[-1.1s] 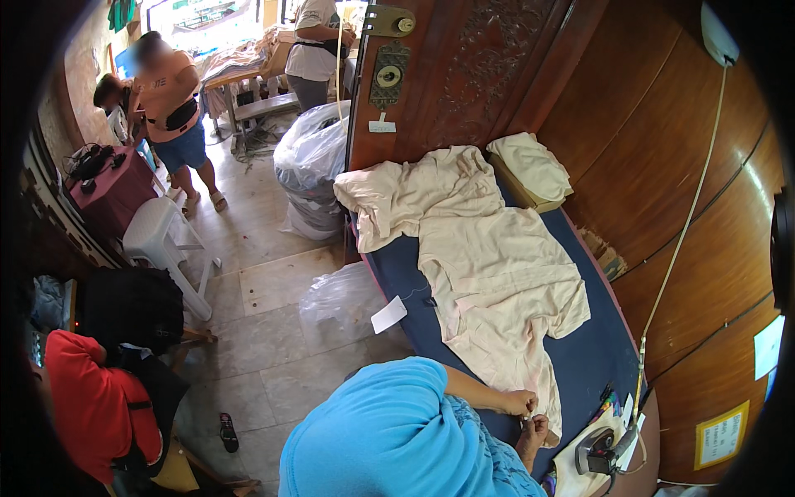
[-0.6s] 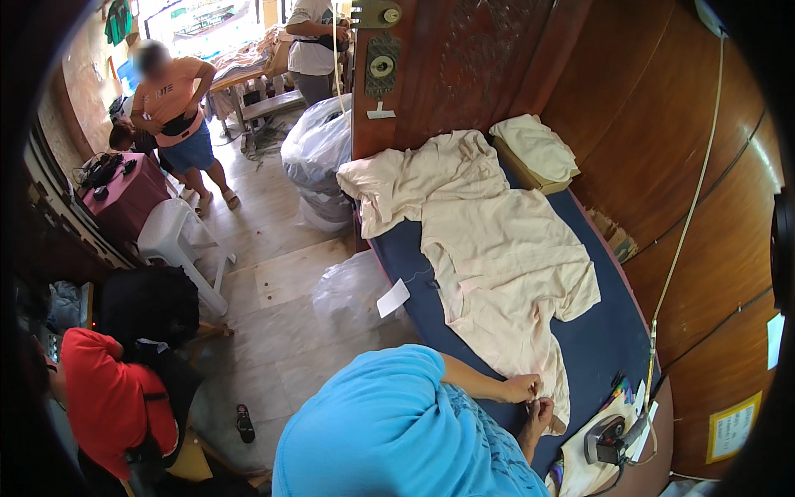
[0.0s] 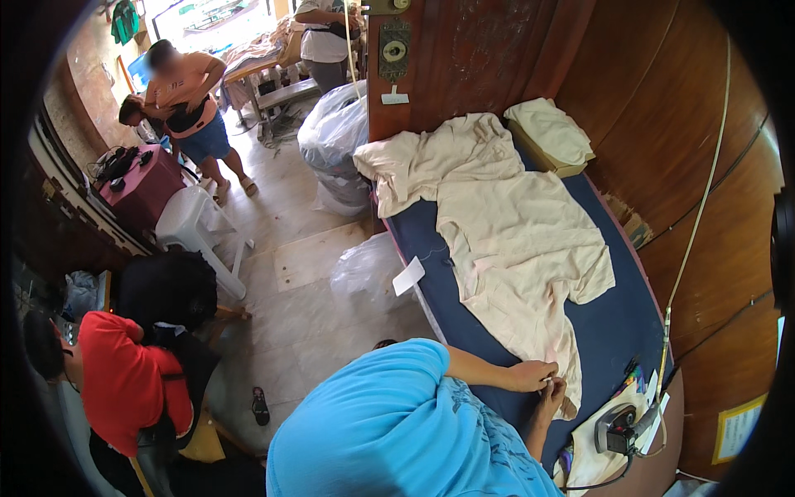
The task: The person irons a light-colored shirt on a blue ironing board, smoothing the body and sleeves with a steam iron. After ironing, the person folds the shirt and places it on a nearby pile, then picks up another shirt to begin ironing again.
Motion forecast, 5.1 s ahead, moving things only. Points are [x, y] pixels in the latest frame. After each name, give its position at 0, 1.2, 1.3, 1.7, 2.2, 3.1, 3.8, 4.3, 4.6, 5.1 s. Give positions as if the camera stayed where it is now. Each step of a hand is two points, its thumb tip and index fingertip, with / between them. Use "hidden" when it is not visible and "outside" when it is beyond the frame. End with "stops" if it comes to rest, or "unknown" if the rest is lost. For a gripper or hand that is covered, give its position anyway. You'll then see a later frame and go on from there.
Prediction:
cream long-sleeved shirt: [519, 253] [518, 246] [519, 246] [520, 247] [519, 248] [517, 250] [526, 275] stops
left hand: [549, 382]/[550, 376] [549, 374]/[552, 371] [550, 372]/[552, 369] [549, 371]/[549, 370] [547, 373]/[549, 370] [528, 327]/[536, 324] [470, 295]/[482, 279] [470, 313]/[474, 310] [547, 333]/[561, 324] [560, 320]/[567, 316]
right hand: [551, 380]/[550, 380] [553, 377]/[551, 379] [552, 377]/[551, 378] [549, 375]/[548, 376] [548, 376]/[548, 376] [558, 382]/[561, 380] [567, 420]/[572, 417] [572, 386]/[575, 384] [582, 382]/[585, 384] [584, 374]/[591, 377]

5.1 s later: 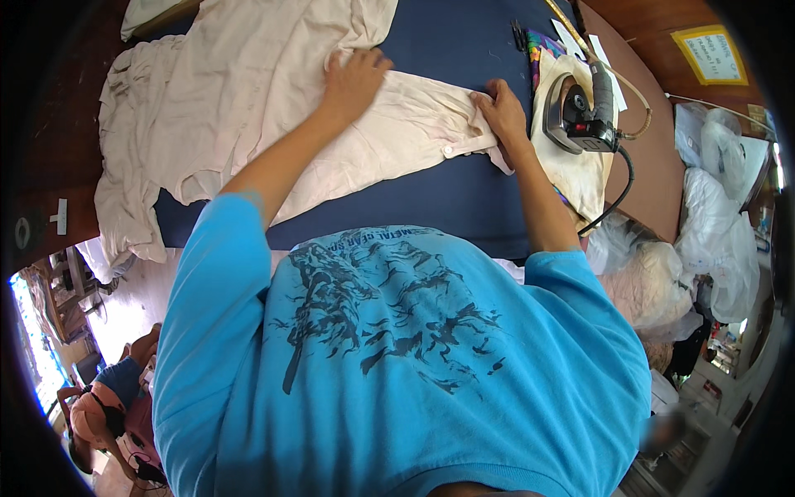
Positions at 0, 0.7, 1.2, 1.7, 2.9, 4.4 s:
cream long-sleeved shirt: [288, 97] [280, 111] [279, 105] [280, 105] [270, 101] [256, 85]
left hand: [378, 83]/[382, 70] [373, 156]/[378, 148] [428, 152]/[430, 125] [428, 153]/[430, 125] [402, 119]/[389, 86] [408, 114]/[403, 102]
right hand: [474, 97]/[485, 90] [478, 117]/[480, 115] [485, 114]/[487, 109] [483, 115]/[488, 104] [441, 129]/[440, 102] [411, 82]/[408, 72]

